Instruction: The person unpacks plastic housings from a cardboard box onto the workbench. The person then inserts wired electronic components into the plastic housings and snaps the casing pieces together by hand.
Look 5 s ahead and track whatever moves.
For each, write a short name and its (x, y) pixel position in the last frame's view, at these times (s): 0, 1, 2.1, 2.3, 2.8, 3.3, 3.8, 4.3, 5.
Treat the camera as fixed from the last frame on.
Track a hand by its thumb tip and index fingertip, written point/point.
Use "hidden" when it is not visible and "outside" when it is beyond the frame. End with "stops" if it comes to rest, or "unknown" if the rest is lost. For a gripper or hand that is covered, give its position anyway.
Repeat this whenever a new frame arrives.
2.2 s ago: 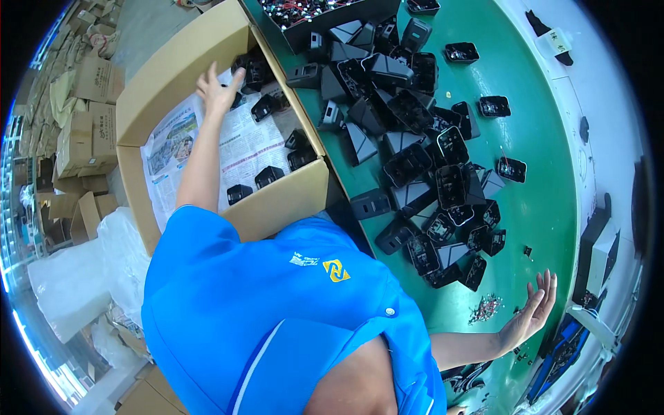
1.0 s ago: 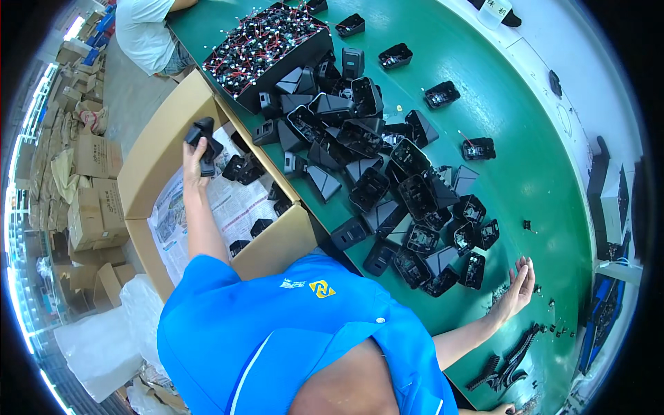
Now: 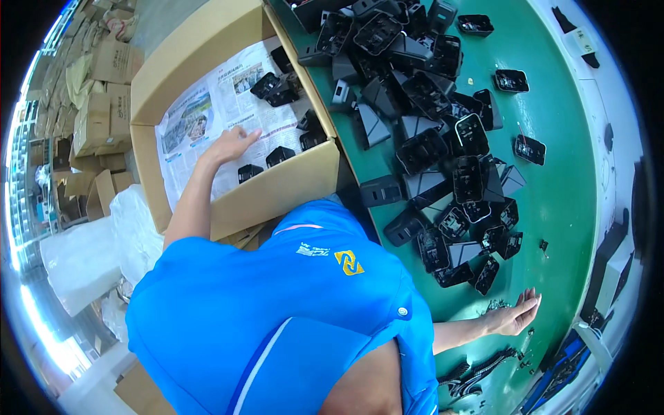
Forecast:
handful of black plastic housings: (266, 164) (267, 90) (497, 83) (483, 86) (513, 146) (496, 151) hidden hidden hidden
handful of black plastic housings: (275, 89) (275, 89) (275, 89) (275, 89) (275, 89) (275, 89) (275, 89) (274, 68) (573, 289)
left hand: (260, 130)/(246, 135) (282, 103)/(267, 85) (487, 92)/(498, 73) (488, 102)/(490, 83) (516, 152)/(521, 133) (508, 134)/(517, 127) (264, 78)/(247, 53) (284, 67)/(273, 48) (474, 217)/(517, 178)
right hand: (536, 300)/(539, 292) (524, 310)/(531, 300) (525, 375)/(537, 369) outside outside outside (524, 344)/(537, 344) (515, 302)/(527, 303) (518, 300)/(529, 300)

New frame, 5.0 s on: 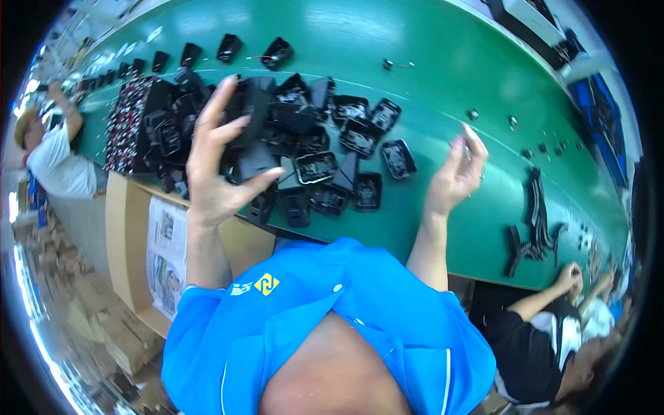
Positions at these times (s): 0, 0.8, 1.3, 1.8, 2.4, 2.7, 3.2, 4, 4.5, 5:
black plastic housing: (236, 215) (236, 215) (236, 215) (226, 220) (247, 101) (251, 99) hidden hidden hidden hidden
newspaper sheet: (169, 252) (169, 252) (169, 252) (169, 252) (169, 252) (169, 252) (169, 252) (178, 255) (257, 130) (492, 314)
left hand: (268, 162)/(238, 117) (283, 155)/(268, 119) (222, 240)/(212, 228) (218, 220)/(219, 214) (238, 106)/(230, 90) (241, 100)/(231, 90) (172, 197)/(174, 202) (164, 221)/(164, 216) (261, 161)/(283, 134) (381, 163)/(400, 174)
right hand: (457, 140)/(463, 126) (422, 139)/(423, 127) (462, 132)/(460, 122) (479, 134)/(478, 125) (471, 147)/(473, 134) (472, 151)/(474, 139) (478, 140)/(478, 128) (469, 148)/(468, 133) (266, 174)/(267, 124) (427, 378)/(431, 378)

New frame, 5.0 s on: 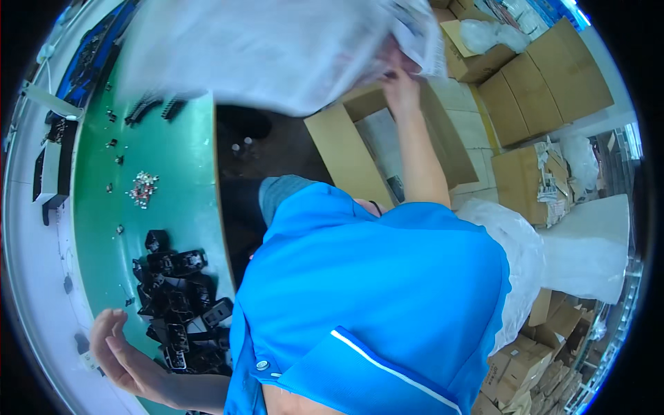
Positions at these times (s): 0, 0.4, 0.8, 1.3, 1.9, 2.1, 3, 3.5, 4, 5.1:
newspaper sheet: (280, 47) (423, 122) (407, 137) hidden hidden hidden hidden hidden hidden hidden
black plastic housing: hidden hidden hidden hidden hidden hidden (138, 359) (155, 362) (146, 359) (144, 369)
small wired electronic component: (119, 330) (119, 330) (119, 330) (119, 330) (119, 330) (126, 318) (124, 309) (122, 387) (143, 395) hidden
left hand: (109, 337)/(111, 317) (117, 276)/(115, 244) (109, 221)/(111, 208) (108, 361)/(95, 351) (180, 410)/(176, 407) (171, 386)/(166, 384) (136, 366)/(129, 354) (151, 383)/(135, 374) (151, 384)/(137, 378) (154, 378)/(147, 382)
right hand: (394, 69)/(392, 64) (439, 168)/(444, 170) (417, 175)/(424, 176) (390, 95)/(396, 85) (109, 295)/(103, 297) (132, 299)/(125, 298) (130, 294)/(128, 294) (131, 350)/(124, 355) (147, 355)/(144, 360) (160, 367)/(150, 367)

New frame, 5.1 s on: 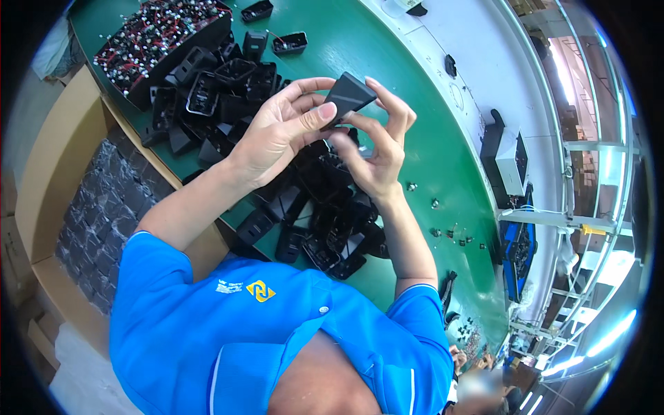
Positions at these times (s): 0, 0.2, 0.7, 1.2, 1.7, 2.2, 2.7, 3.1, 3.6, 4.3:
black plastic housing: (348, 99) (346, 65) (331, 72) (352, 85) (342, 74) stops
black plastic housing: hidden hidden hidden hidden (263, 49) (336, 121) (348, 143) (354, 151) (352, 148) (380, 165)
small wired electronic component: (412, 187) (412, 187) (409, 182) (406, 178) (403, 174) (401, 170) (396, 168) (367, 169) (364, 164) hidden
left hand: (337, 125)/(342, 91) (311, 74)/(308, 45) (262, 43)/(251, 34) (260, 18)/(244, 24) (266, 56)/(302, 46) (334, 125)/(364, 113) (350, 130)/(377, 113) (353, 140)/(376, 117) (347, 140)/(361, 125) (371, 184)/(375, 146)
right hand: (329, 135)/(344, 127) (313, 96)/(332, 83) (313, 86)/(329, 76) (323, 82)/(348, 66) (406, 177)/(408, 172) (401, 172)/(404, 171) (390, 178)/(400, 175) (360, 176)/(364, 175) (359, 172)/(363, 170) (368, 178)/(377, 172)

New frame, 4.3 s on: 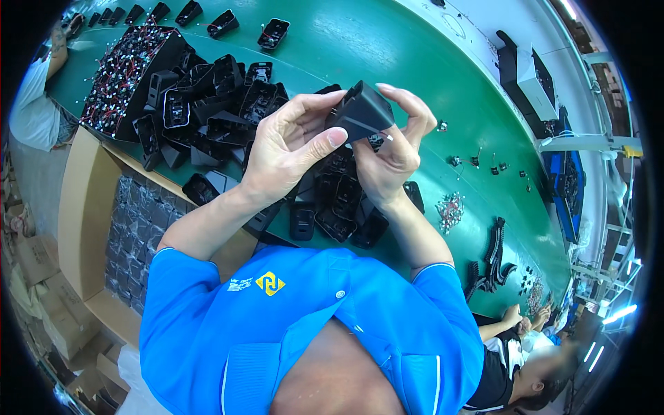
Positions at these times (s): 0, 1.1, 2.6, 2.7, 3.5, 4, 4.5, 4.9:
black plastic housing: (361, 112) (334, 54) (303, 43) stops
black plastic housing: hidden (243, 84) (349, 116) (351, 119) (377, 144) (331, 100) (357, 65) (364, 70)
small wired electronic component: (442, 127) (442, 127) (330, 129) (329, 130) hidden hidden hidden hidden
left hand: (342, 134)/(339, 92) (255, 96)/(251, 86) (311, 95)/(336, 71) (312, 98)/(338, 72) (351, 164)/(353, 103) (287, 129)/(285, 99) (260, 223)/(244, 202) (270, 229)/(256, 204)
right hand: (348, 129)/(352, 120) (319, 67)/(331, 55) (341, 141)/(342, 131) (339, 140)/(340, 130) (358, 152)/(361, 140) (310, 122)/(323, 101) (344, 77)/(353, 70) (377, 80)/(386, 70)

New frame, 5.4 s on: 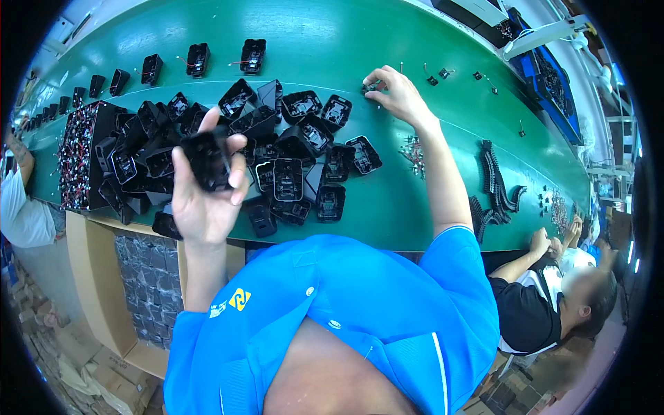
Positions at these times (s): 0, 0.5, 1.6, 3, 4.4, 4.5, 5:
black plastic housing: (207, 160) (254, 137) (270, 140) (163, 206) (250, 142) (250, 139) (263, 128)
small wired electronic component: (369, 88) (386, 78) (415, 139) (95, 100) hidden hidden hidden
small wired electronic component: hidden hidden hidden hidden (368, 64) (360, 63) (281, 135)
left hand: (179, 150)/(216, 108) (219, 118)/(271, 96) (228, 127)/(271, 107) (167, 182)/(198, 152) (232, 130)/(257, 95) (229, 126)/(249, 90) (245, 126)/(255, 91)
right hand: (368, 93)/(369, 85) (385, 83)/(385, 73) (410, 143)/(412, 135) (90, 101)/(95, 86) (363, 68)/(368, 65) (359, 65)/(363, 61) (288, 143)/(287, 136)

